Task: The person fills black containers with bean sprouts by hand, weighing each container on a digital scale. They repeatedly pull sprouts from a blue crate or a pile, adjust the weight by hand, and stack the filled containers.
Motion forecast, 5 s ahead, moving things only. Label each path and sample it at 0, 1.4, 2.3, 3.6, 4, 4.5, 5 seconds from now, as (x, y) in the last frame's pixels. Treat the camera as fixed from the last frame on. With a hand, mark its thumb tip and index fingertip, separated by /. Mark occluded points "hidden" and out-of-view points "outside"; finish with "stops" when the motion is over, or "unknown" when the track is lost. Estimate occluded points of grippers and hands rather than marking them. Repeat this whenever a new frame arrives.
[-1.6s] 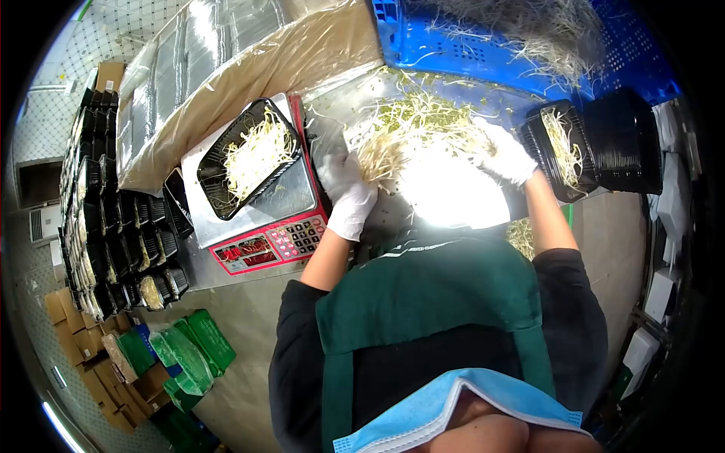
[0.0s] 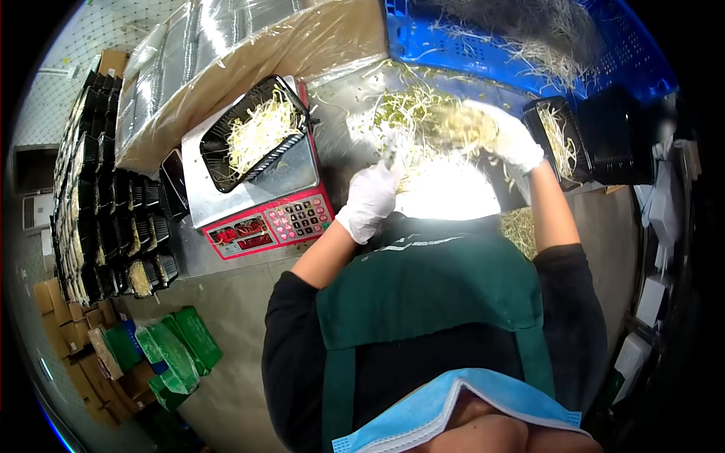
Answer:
large heap of bean sprouts: hidden hidden hidden outside outside (451, 22) (443, 25)
small bunch of bean sprouts: (464, 128) (629, 116) (633, 131) stops
sprout scraps and green husks: (402, 116) (402, 116) (476, 198) hidden hidden hidden hidden
left hand: (391, 180)/(397, 149) (362, 92)/(328, 85) (474, 211)/(473, 179) (430, 146)/(416, 112) stops
right hand: (467, 136)/(460, 108) (614, 124)/(619, 103) (470, 176)/(465, 165) outside outside outside outside

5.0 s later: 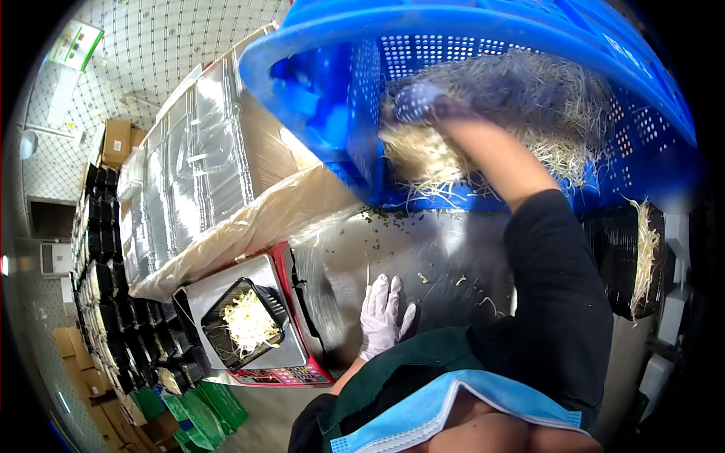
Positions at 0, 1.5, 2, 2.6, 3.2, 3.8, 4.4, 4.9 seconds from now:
large heap of bean sprouts: (428, 142) (453, 170) (449, 207) (405, 255) (394, 260) (396, 260) (403, 263) (403, 263)
left hand: (411, 307)/(396, 279) (433, 90)/(420, 89) (431, 197)/(434, 178) (396, 325)/(371, 298) (381, 357)/(349, 332) (360, 350)/(323, 332) (372, 377)/(376, 364) (401, 326)/(381, 295)
right hand: (400, 105)/(403, 105) (508, 154)/(534, 161) (429, 284)/(445, 255) (476, 313)/(473, 322) (437, 313)/(459, 250) (369, 312)/(348, 292) (514, 391)/(523, 366) (390, 261)/(397, 214)

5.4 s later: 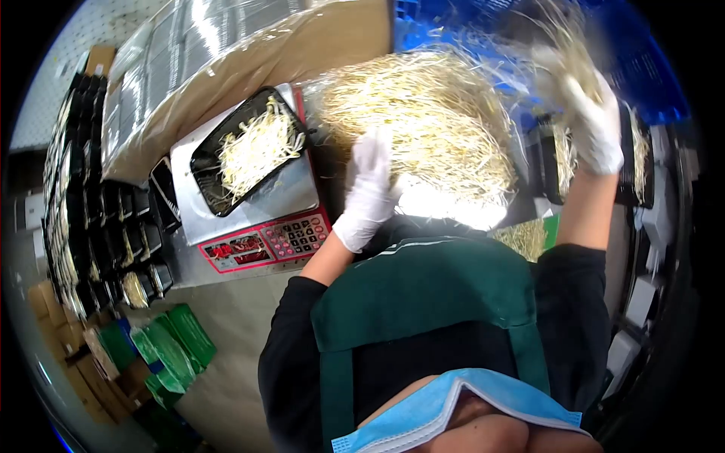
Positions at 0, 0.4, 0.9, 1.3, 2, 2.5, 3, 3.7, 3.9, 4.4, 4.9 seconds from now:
black plastic container: (249, 151) (249, 151) (249, 151) (249, 151) (246, 147) (311, 148) (230, 180) (272, 174) (271, 173) (269, 176) (249, 193)
left hand: (405, 179)/(391, 132) (422, 175)/(430, 132) (416, 170)/(422, 108) (414, 157)/(405, 96) (228, 189)/(199, 163) (296, 188)/(261, 127) (233, 199)/(201, 153) (280, 200)/(276, 166) (276, 203)/(269, 166) (257, 212)/(233, 153) (182, 260)/(151, 248)
right hand: (561, 80)/(551, 57) (513, 233)/(528, 192) (482, 163)/(469, 111) (500, 158)/(510, 115) (446, 139)/(446, 84) (384, 115)/(338, 63) (253, 194)/(223, 163) (301, 136)/(305, 112) (346, 142)/(328, 123) (561, 155)/(574, 142) (301, 180)/(290, 127)

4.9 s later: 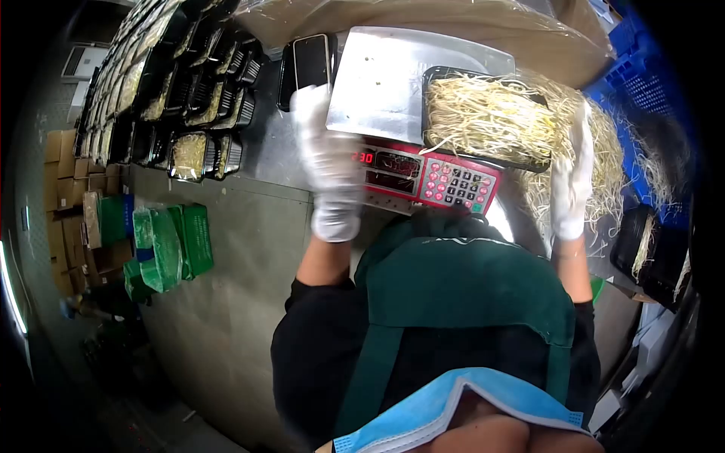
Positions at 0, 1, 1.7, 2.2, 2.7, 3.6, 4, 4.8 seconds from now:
black plastic container: (489, 119) (438, 132) (496, 115) (484, 112) (494, 116) (484, 108) stops
left hand: (374, 131)/(325, 92) (451, 166)/(442, 93) (494, 153)/(492, 70) (500, 149)/(507, 95) (503, 144)/(507, 83) (539, 186)/(554, 164) (536, 178)/(549, 156) (521, 194)/(521, 176)
right hand: (559, 146)/(579, 107) (493, 72)/(490, 53) (569, 209)/(600, 208) (493, 120)/(507, 84) (558, 169)/(573, 132) (557, 207)/(572, 176) (573, 198)/(577, 168) (558, 202)/(569, 173)

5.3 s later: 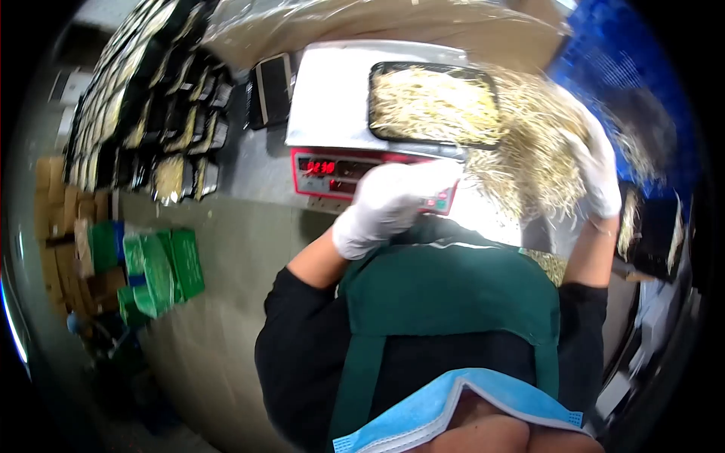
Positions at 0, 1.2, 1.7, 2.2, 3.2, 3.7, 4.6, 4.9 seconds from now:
black plastic container: (434, 105) (433, 112) (421, 108) (419, 104) (420, 109) (416, 103) (408, 101) (407, 104)
clear plastic lid: hidden hidden hidden hidden (423, 97) (418, 98) (412, 97) (402, 101)
left hand: (436, 188)/(452, 171) (421, 151)/(407, 108) (437, 134)/(441, 78) (432, 141)/(423, 58) (377, 69)/(382, 60) (357, 63)/(356, 50) (304, 38)/(325, 41) (391, 128)/(402, 133)
right hand: (561, 133)/(561, 100) (553, 149)/(562, 124) (428, 103)/(430, 98) outside (489, 73)/(484, 64) (459, 76)/(459, 74) (446, 81)/(456, 74) (455, 126)/(454, 109)

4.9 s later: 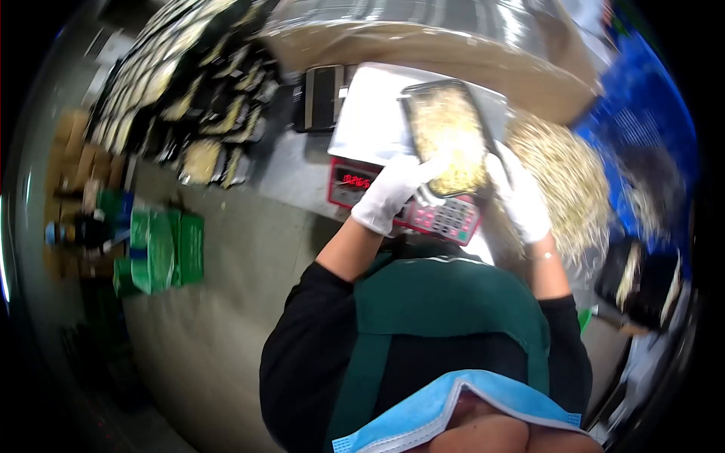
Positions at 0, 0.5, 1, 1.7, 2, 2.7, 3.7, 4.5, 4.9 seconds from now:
black plastic container: (450, 137) (188, 156) (196, 151) stops
black plastic container: (624, 273) (624, 273) (625, 272) (533, 192) (457, 145) (456, 135) stops
clear plastic lid: (449, 135) (183, 154) (189, 147) stops
left hand: (435, 157)/(442, 164) (187, 169)/(192, 168) (425, 113)/(414, 85) (529, 166)/(526, 148) (429, 129)/(430, 106) (386, 111)/(367, 93) (529, 212)/(523, 181) (531, 225)/(538, 211) (501, 218)/(500, 208)
right hand: (491, 166)/(490, 150) (574, 192)/(574, 177) (615, 278)/(613, 290) (548, 256)/(573, 231) (554, 246)/(592, 237) (528, 192)/(550, 143) (530, 230)/(547, 201) (600, 212)/(607, 185) (533, 219)/(561, 180)

